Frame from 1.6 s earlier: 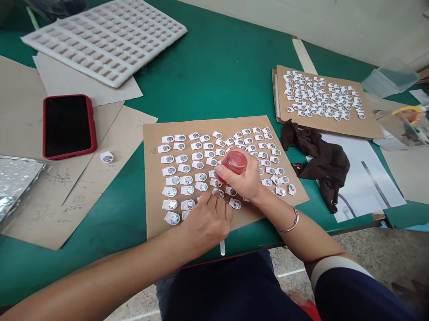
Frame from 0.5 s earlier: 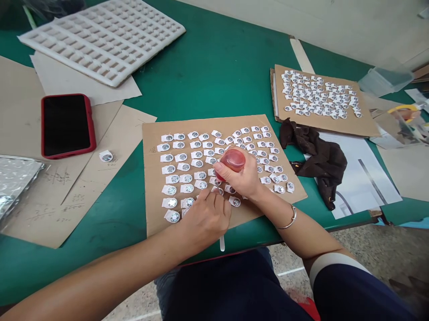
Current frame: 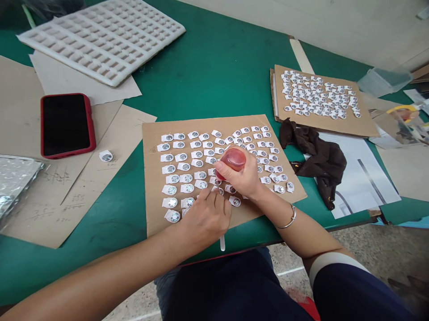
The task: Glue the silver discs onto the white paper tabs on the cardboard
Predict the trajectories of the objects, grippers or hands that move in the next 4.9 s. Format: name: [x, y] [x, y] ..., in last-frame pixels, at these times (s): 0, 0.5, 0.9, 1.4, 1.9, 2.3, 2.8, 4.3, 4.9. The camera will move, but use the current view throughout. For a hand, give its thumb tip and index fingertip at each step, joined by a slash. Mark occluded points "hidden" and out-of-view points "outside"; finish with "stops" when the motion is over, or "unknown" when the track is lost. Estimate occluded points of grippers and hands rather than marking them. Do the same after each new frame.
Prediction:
red glue squeeze bottle: [231, 162] [232, 161] [233, 159] [235, 159] [237, 159] [236, 161] [244, 170] [252, 179] [252, 180]
metal tweezers: [222, 237] [222, 237] [222, 236] [222, 236] [222, 235] [221, 235] [205, 184] [197, 184] [197, 184]
left hand: [221, 204]/[221, 211] [221, 204]/[221, 212] [221, 205]/[221, 211] [221, 204]/[222, 208] [221, 203]/[221, 207] [219, 203]/[221, 207] [215, 186]/[213, 192] [214, 185]/[212, 188] [214, 185]/[212, 188]
right hand: [215, 165]/[223, 162] [215, 164]/[224, 160] [216, 162]/[225, 159] [217, 161]/[228, 157] [218, 163]/[228, 159] [217, 166]/[228, 161] [223, 174]/[231, 160] [237, 178]/[244, 172] [237, 179]/[243, 173]

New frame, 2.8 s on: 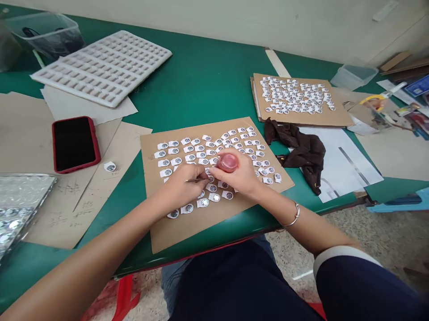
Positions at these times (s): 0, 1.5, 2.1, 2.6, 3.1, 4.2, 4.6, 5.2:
red glue squeeze bottle: [227, 163] [236, 171] [236, 172] [237, 169] [237, 169] [234, 169] [240, 164] [228, 128]
metal tweezers: [197, 180] [190, 181] [190, 181] [190, 181] stops
left hand: [206, 181]/[204, 186] [205, 180]/[204, 184] [205, 180]/[204, 184] [204, 181]/[204, 184] [205, 181]/[204, 184] [204, 181]/[204, 184] [204, 180]/[204, 183] [201, 176]/[203, 176]
right hand: [209, 168]/[216, 157] [223, 172]/[229, 166] [223, 172]/[228, 167] [225, 168]/[229, 165] [225, 168]/[229, 166] [223, 169]/[227, 166] [235, 158]/[235, 159] [220, 119]/[220, 128]

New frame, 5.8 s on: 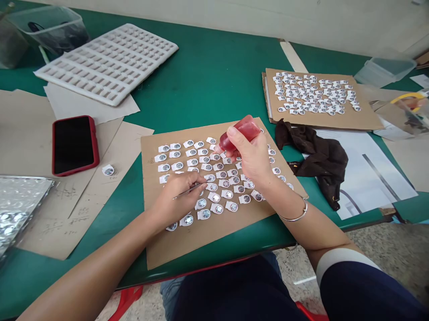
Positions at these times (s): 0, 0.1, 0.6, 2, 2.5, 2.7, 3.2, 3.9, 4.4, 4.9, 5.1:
red glue squeeze bottle: [239, 136] [237, 136] [221, 155] [216, 159] [216, 159] [217, 158] [218, 157] [220, 155] [220, 155] [218, 156] [229, 163]
metal tweezers: [189, 190] [190, 190] [215, 227] [217, 228] [217, 228] [216, 228] [217, 227] [216, 227] [213, 226] [200, 209] [194, 198]
left hand: [204, 185]/[206, 185] [204, 185]/[206, 187] [209, 200]/[213, 205] [213, 201]/[214, 204] [213, 201]/[215, 203] [213, 200]/[215, 204] [213, 200]/[215, 205] [212, 199]/[214, 205] [209, 198]/[213, 203] [205, 195]/[208, 201] [204, 189]/[206, 196]
right hand: [231, 126]/[228, 136] [228, 128]/[227, 138] [204, 159]/[214, 155] [201, 164]/[209, 159] [201, 164]/[209, 159] [202, 163]/[209, 159] [202, 161]/[211, 156] [205, 158]/[213, 154] [204, 161]/[213, 155] [203, 167]/[213, 159] [213, 172]/[219, 163]

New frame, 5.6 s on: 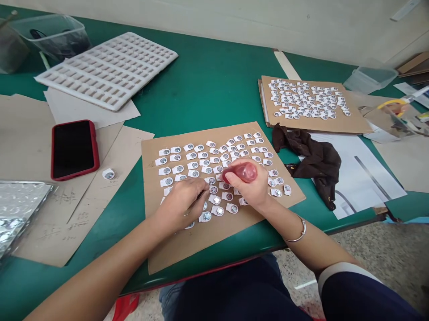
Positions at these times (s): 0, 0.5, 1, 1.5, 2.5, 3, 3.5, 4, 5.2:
red glue squeeze bottle: [241, 173] [238, 173] [238, 174] [238, 175] [238, 169] [238, 169] [237, 169] [235, 170] [242, 113]
metal tweezers: [195, 202] [195, 201] [194, 202] [193, 201] [190, 195] [190, 194] [189, 192] [189, 192] [187, 181]
left hand: [207, 194]/[207, 198] [207, 193]/[209, 198] [206, 193]/[211, 196] [207, 193]/[210, 196] [203, 189]/[207, 191] [203, 189]/[206, 192] [204, 188]/[206, 189] [204, 187]/[205, 189] [202, 176]/[204, 176]
right hand: [227, 175]/[233, 167] [224, 176]/[230, 167] [224, 178]/[230, 168] [224, 177]/[230, 169] [231, 165]/[234, 165] [230, 165]/[233, 165] [228, 167]/[231, 165] [226, 168]/[229, 166] [255, 94]/[234, 102]

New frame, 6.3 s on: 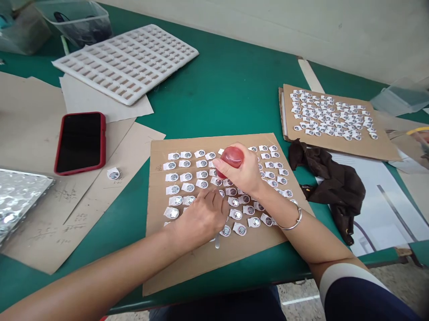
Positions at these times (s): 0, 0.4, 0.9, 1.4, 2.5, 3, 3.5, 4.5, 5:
red glue squeeze bottle: [229, 160] [227, 162] [228, 162] [229, 161] [231, 158] [232, 156] [233, 155] [263, 175] [253, 178]
metal tweezers: [218, 235] [218, 236] [217, 237] [218, 236] [217, 235] [216, 234] [215, 233] [199, 168] [197, 168]
left hand: [217, 205]/[218, 208] [216, 204]/[218, 206] [217, 205]/[218, 206] [217, 204]/[218, 206] [216, 204]/[218, 209] [216, 203]/[218, 208] [219, 202]/[218, 207] [218, 181]/[215, 181] [216, 180]/[212, 181]
right hand: [214, 162]/[225, 158] [212, 164]/[223, 160] [212, 164]/[224, 160] [213, 162]/[224, 158] [217, 159]/[225, 156] [217, 158]/[226, 155] [217, 157]/[226, 155] [247, 175]/[253, 166] [241, 178]/[246, 173]

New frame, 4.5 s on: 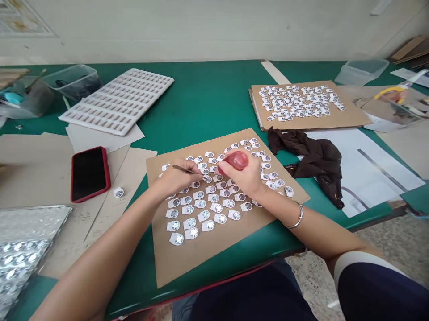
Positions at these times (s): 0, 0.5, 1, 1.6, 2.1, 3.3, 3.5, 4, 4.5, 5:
red glue squeeze bottle: [234, 161] [230, 167] [229, 168] [228, 170] [228, 171] [225, 172] [225, 172] [223, 172] [292, 132] [317, 146]
metal tweezers: [186, 170] [185, 171] [185, 171] [185, 171] [185, 170] [185, 171] [185, 171] [185, 171] [157, 153] [149, 148]
left hand: [204, 177]/[202, 178] [203, 177]/[200, 179] [203, 178]/[200, 180] [204, 178]/[201, 179] [203, 178]/[201, 179] [203, 179]/[201, 179] [203, 178]/[200, 178] [203, 178]/[201, 178] [182, 155]/[178, 154] [166, 144]/[159, 147]
right hand: [220, 165]/[226, 157] [219, 169]/[223, 164] [217, 171]/[223, 165] [215, 174]/[221, 166] [216, 174]/[221, 167] [215, 175]/[220, 168] [214, 175]/[219, 167] [212, 175]/[217, 167] [299, 118]/[288, 130] [334, 129]/[317, 138]

